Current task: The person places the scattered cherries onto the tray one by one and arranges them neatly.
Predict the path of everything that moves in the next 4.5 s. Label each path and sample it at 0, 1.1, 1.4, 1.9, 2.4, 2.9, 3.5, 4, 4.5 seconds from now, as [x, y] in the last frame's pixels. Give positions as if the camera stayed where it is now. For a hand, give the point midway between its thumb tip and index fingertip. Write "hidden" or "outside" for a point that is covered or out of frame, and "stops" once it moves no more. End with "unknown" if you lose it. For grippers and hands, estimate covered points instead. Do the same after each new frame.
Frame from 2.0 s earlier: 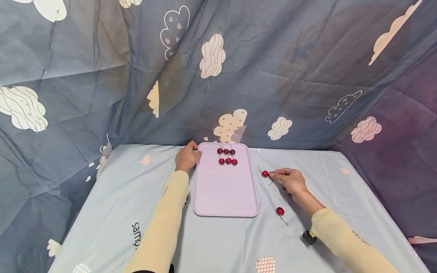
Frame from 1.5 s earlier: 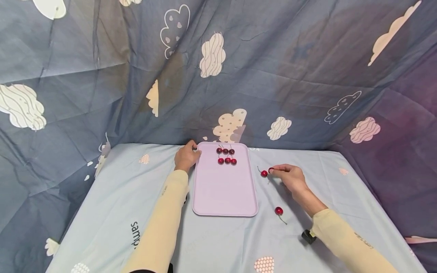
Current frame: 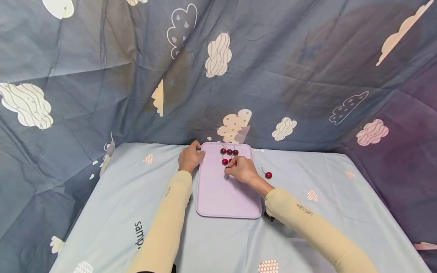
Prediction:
right hand: [235, 170] [230, 171] [229, 172] [228, 173] [232, 172] [238, 169] [278, 164] [277, 172] [276, 172]

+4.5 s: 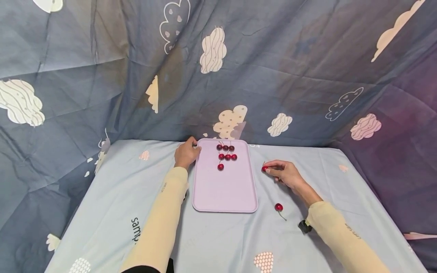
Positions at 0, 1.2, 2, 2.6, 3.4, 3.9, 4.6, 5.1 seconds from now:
red cherry: [264, 169] [228, 168] stops
red cherry: [279, 207] [279, 207] [279, 207] [279, 207] [278, 207] [267, 193] [240, 167] [236, 167]
right hand: [271, 168] [236, 168] [245, 169] [283, 199] [284, 207] [274, 194] [247, 169] [243, 166]

